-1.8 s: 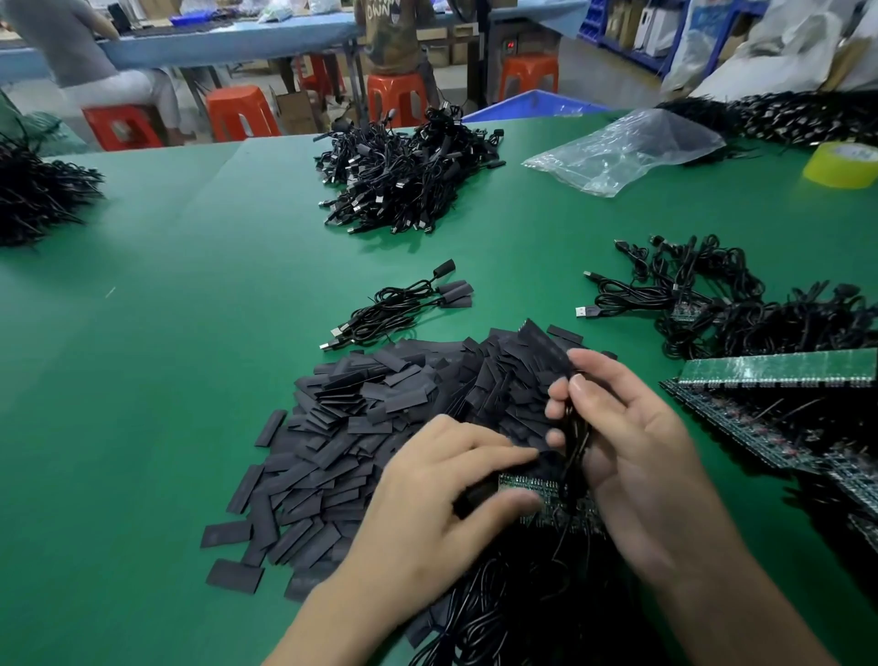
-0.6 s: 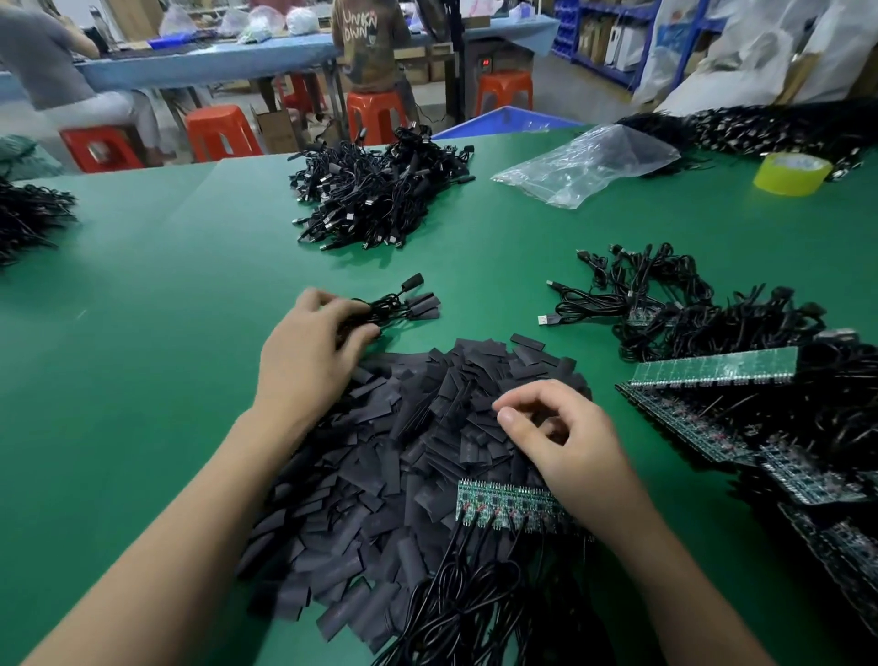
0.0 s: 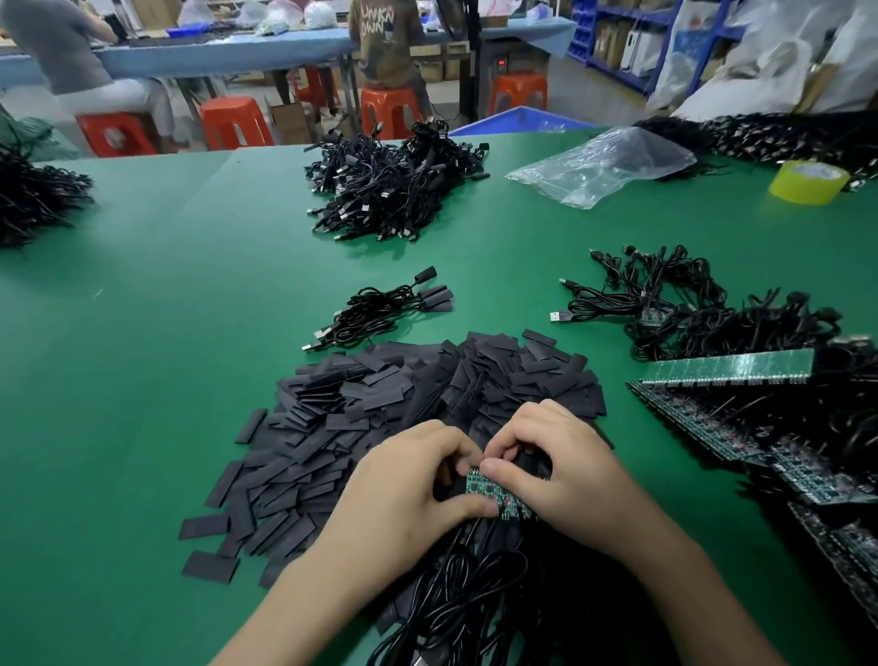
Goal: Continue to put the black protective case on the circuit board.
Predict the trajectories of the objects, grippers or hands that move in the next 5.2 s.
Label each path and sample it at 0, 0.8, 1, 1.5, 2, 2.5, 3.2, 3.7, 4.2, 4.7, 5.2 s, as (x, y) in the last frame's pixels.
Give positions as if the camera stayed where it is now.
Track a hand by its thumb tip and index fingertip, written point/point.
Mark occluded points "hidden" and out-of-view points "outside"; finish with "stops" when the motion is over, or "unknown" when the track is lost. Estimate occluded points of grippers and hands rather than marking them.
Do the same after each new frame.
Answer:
row of green circuit boards with black cables: (513, 497) (511, 510) (511, 511) (559, 531) (539, 519) (539, 519) (539, 519) (539, 519) hidden hidden hidden
black USB cable with small circuit board: hidden hidden hidden (465, 516) (488, 458) (569, 431) (497, 445) (490, 439) (478, 454) (478, 462) (473, 471)
black protective sleeve: hidden hidden hidden hidden hidden (388, 400) (453, 455) (425, 441) (425, 447) (430, 458) (430, 466)
left hand: (503, 507)/(479, 473) (486, 498)/(487, 487) (489, 498)/(491, 488) (474, 481)/(478, 465) (467, 404)/(462, 382) (396, 405)/(398, 392) (454, 461)/(458, 442) (431, 448)/(430, 425) (431, 449)/(432, 428) (438, 470)/(437, 443) (434, 468)/(438, 447)
right hand: (481, 467)/(492, 469) (484, 494)/(492, 497) (488, 495)/(493, 498) (512, 497)/(527, 509) (479, 427)/(473, 461) (550, 384)/(547, 425) (465, 448)/(467, 474) (492, 430)/(510, 478) (476, 447)/(505, 494) (474, 454)/(506, 499) (470, 464)/(502, 505)

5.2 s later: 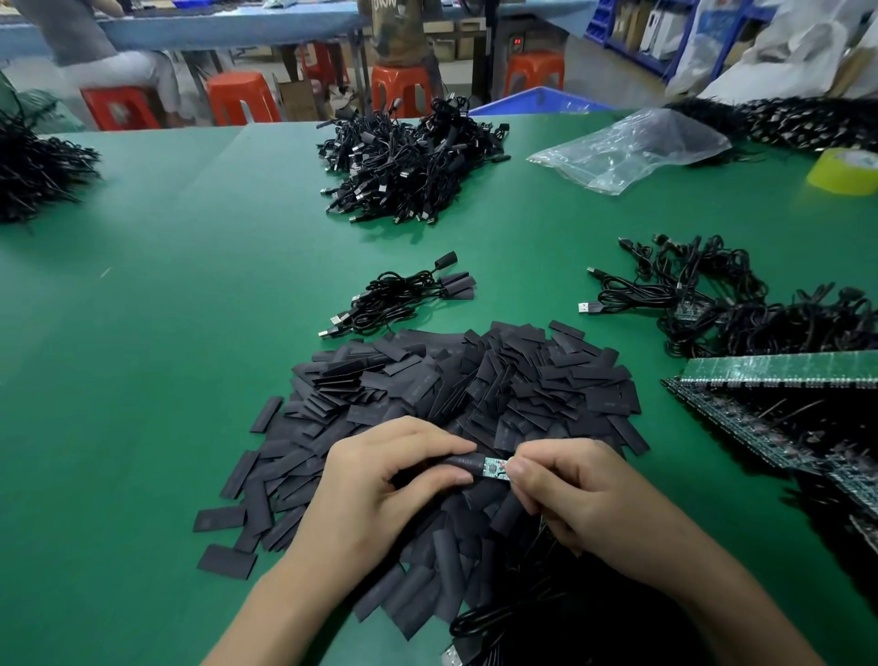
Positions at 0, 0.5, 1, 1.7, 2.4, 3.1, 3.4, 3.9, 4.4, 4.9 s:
black USB cable with small circuit board: (508, 471) (508, 476) (504, 468) (503, 459) (505, 456) (499, 453) (492, 456) (492, 455) (580, 449) (413, 285)
black protective sleeve: (461, 464) (475, 470) (473, 466) (470, 459) (468, 435) (472, 432) (456, 424) (469, 423) (575, 339) (464, 226)
left hand: (465, 466)/(469, 444) (479, 477)/(480, 450) (476, 474)/(477, 450) (473, 467)/(472, 439) (468, 449)/(442, 411) (461, 430)/(452, 415) (434, 427)/(429, 403) (453, 430)/(446, 392) (600, 510)/(574, 509) (392, 272)/(382, 279)
right hand: (507, 464)/(538, 508) (505, 463)/(507, 489) (503, 469)/(509, 471) (502, 473)/(505, 469) (505, 450)/(501, 455) (498, 453)/(496, 459) (496, 459)/(486, 454) (491, 449)/(490, 465) (587, 391)/(563, 386) (625, 369)/(584, 362)

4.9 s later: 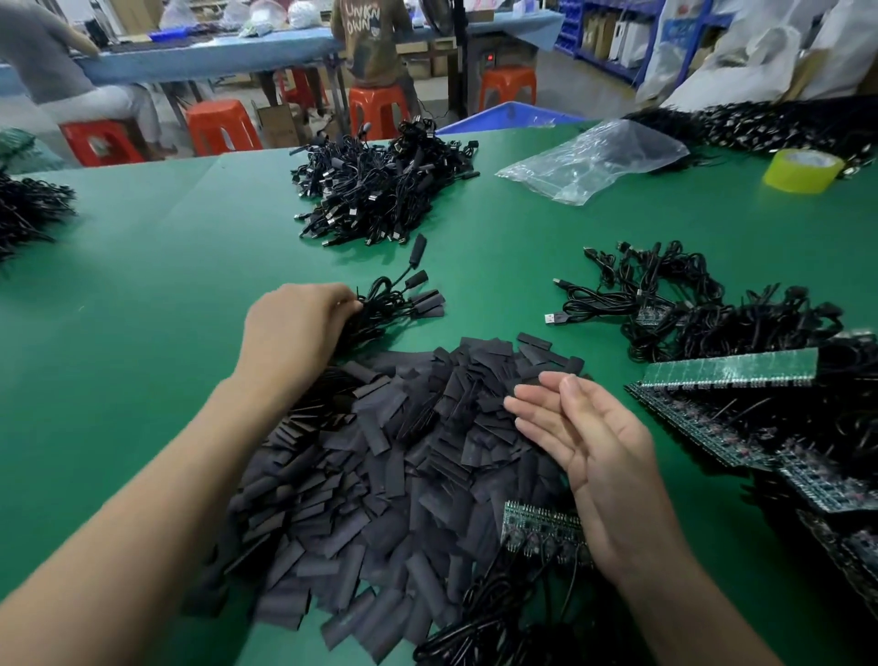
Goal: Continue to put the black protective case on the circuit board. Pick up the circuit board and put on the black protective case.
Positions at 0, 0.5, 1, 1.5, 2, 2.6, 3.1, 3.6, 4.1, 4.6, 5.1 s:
row of green circuit boards with black cables: (551, 534) (551, 534) (551, 534) (551, 534) (533, 535) (535, 538) (535, 536) (534, 521) (508, 492) (507, 498) (518, 502)
black USB cable with small circuit board: (373, 310) (380, 329) (383, 339) stops
black protective sleeve: (417, 251) (450, 294) (456, 317) stops
left hand: (356, 297)/(348, 304) (366, 320)/(367, 320) (270, 381)/(300, 381) (491, 465)/(477, 463) (546, 537)/(523, 477) (546, 565)/(513, 495) (547, 565)/(516, 505) (530, 535)/(518, 504) (485, 482)/(489, 465) (498, 491)/(497, 485) (475, 461)/(461, 453)
right hand: (573, 381)/(540, 376) (560, 386)/(532, 392) (515, 408)/(495, 436) (536, 400)/(495, 432) (544, 399)/(505, 428) (543, 401)/(506, 428) (546, 400)/(509, 428) (547, 401)/(514, 430) (486, 468)/(490, 484) (489, 471)/(491, 489) (486, 463)/(485, 456)

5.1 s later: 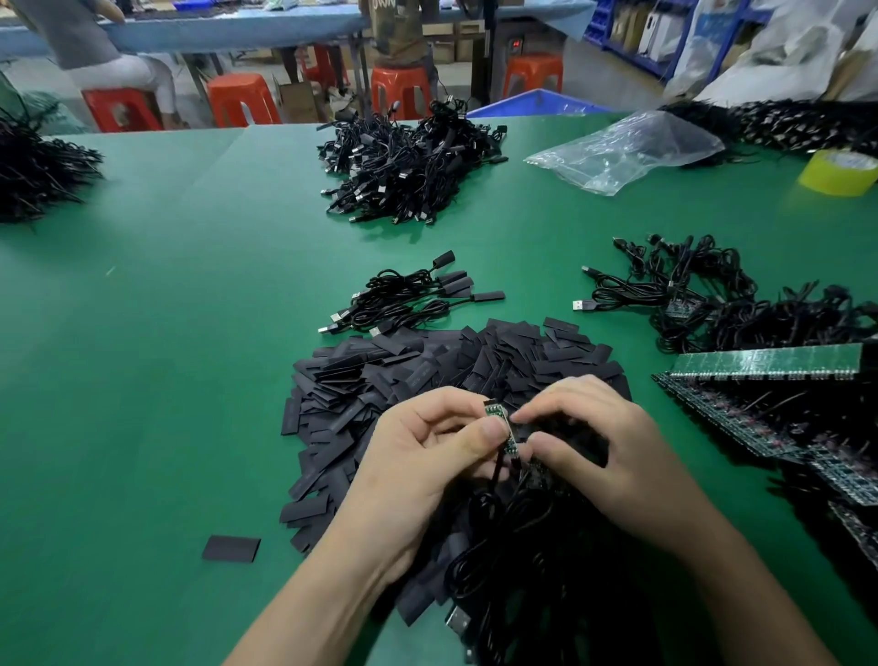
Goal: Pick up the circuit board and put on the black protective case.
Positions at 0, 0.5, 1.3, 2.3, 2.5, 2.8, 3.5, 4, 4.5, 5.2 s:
row of green circuit boards with black cables: (556, 474) (562, 477) (574, 482) stops
black USB cable with small circuit board: (499, 467) (534, 454) (601, 428) (569, 410) (555, 409) (529, 396) (685, 412) (524, 424) (524, 427) (539, 401)
black protective sleeve: hidden hidden (370, 416) (494, 468) (491, 470) (470, 459) (453, 411) (481, 423) (469, 428) (459, 412)
left hand: (521, 429)/(505, 421) (405, 376)/(412, 381) (389, 426)/(389, 423) (558, 442)/(536, 459) (550, 436)/(522, 453) (534, 426)/(505, 450) (452, 426)/(494, 403) (478, 431)/(478, 417) (489, 436)/(482, 414) (450, 409)/(462, 391)
right hand: (523, 436)/(519, 430) (526, 408)/(518, 438) (605, 363)/(590, 402) (588, 361)/(552, 365) (588, 371)/(562, 351) (560, 395)/(540, 375) (632, 342)/(643, 400) (499, 420)/(513, 437) (499, 427)/(499, 448) (534, 400)/(525, 417)

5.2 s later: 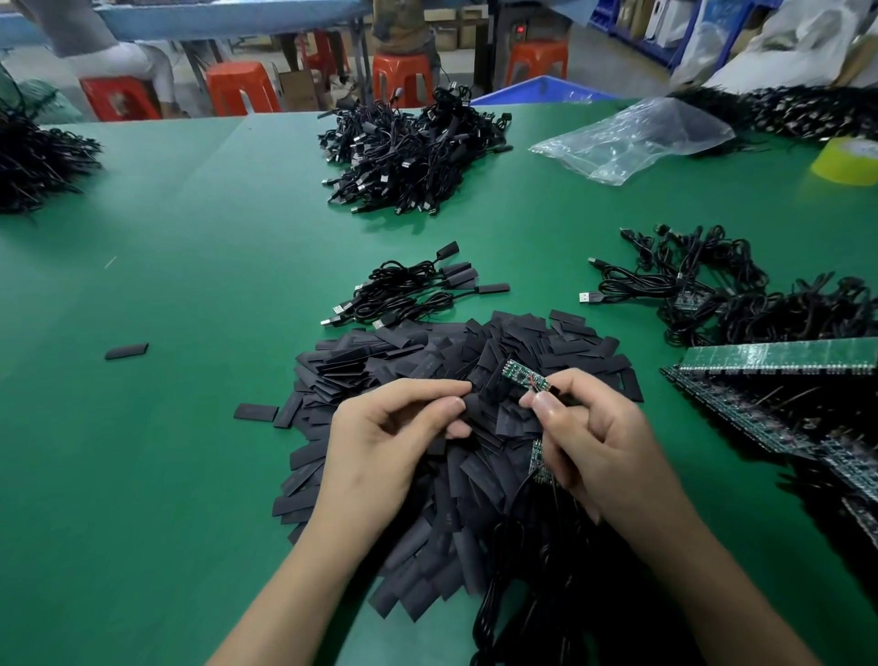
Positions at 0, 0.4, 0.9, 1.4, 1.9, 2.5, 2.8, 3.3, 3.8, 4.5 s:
black USB cable with small circuit board: (546, 395) (531, 410) (523, 418) (518, 440) (511, 450) (516, 452) (511, 455) (512, 457) (510, 442) (515, 454)
black protective sleeve: (464, 406) (458, 401) (456, 404) (458, 431) (470, 445) (481, 446) (479, 451) (478, 452) (468, 438) (480, 447)
left hand: (455, 403)/(467, 385) (471, 413)/(468, 376) (459, 412)/(467, 382) (466, 435)/(476, 407) (484, 457)/(491, 423) (493, 448)/(500, 426) (497, 458)/(501, 433) (501, 458)/(502, 434) (487, 445)/(490, 422) (498, 453)/(500, 431)
right hand: (541, 394)/(531, 412) (528, 410)/(538, 455) (525, 422)/(545, 466) (521, 436)/(548, 479) (507, 450)/(538, 489) (510, 456)/(547, 491) (505, 457)/(539, 495) (506, 458)/(539, 497) (513, 440)/(514, 459) (507, 441)/(516, 469)

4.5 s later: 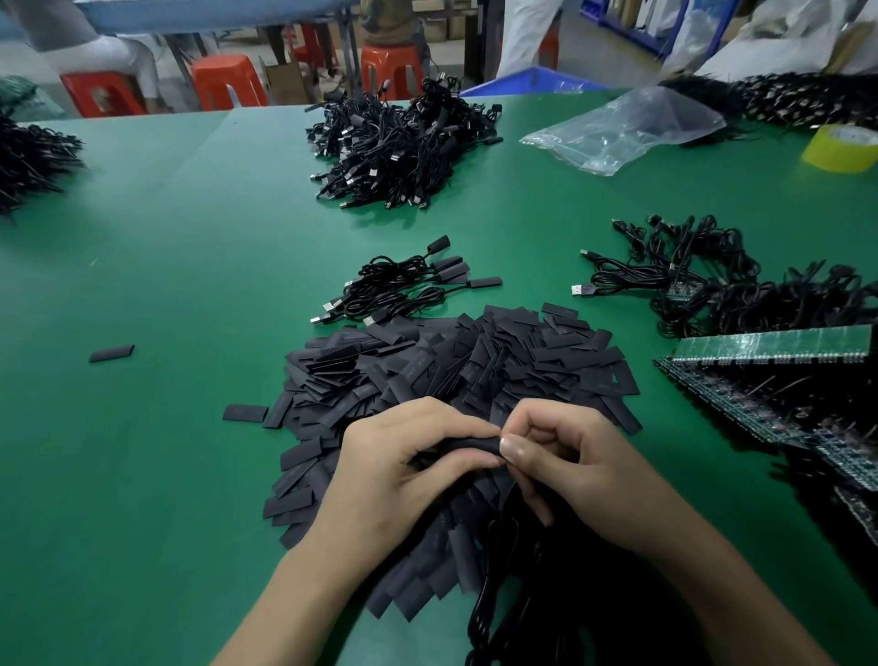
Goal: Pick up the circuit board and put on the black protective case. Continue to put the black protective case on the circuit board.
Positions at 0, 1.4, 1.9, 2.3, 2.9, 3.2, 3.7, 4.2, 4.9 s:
row of green circuit boards with black cables: hidden hidden (576, 464) (576, 464) (552, 460) (563, 455) (553, 436) (551, 448) (562, 462)
black USB cable with small circuit board: (508, 450) (598, 415) (506, 280) (421, 266) (416, 284) stops
black protective sleeve: (472, 445) (599, 313) (546, 208) (465, 245) stops
left hand: (491, 449)/(493, 428) (611, 474)/(568, 461) (491, 338)/(494, 307) (410, 277)/(408, 258) (558, 443)/(528, 426) (548, 450)/(537, 454) (506, 431)/(508, 430) (509, 444)/(513, 442) (508, 421)/(502, 414)
right hand: (500, 437)/(509, 465) (597, 344)/(584, 364) (664, 331)/(598, 330) (649, 342)/(587, 343) (560, 393)/(560, 429) (564, 377)/(557, 417) (525, 431)/(527, 437) (526, 442)/(528, 447) (541, 414)/(528, 401)

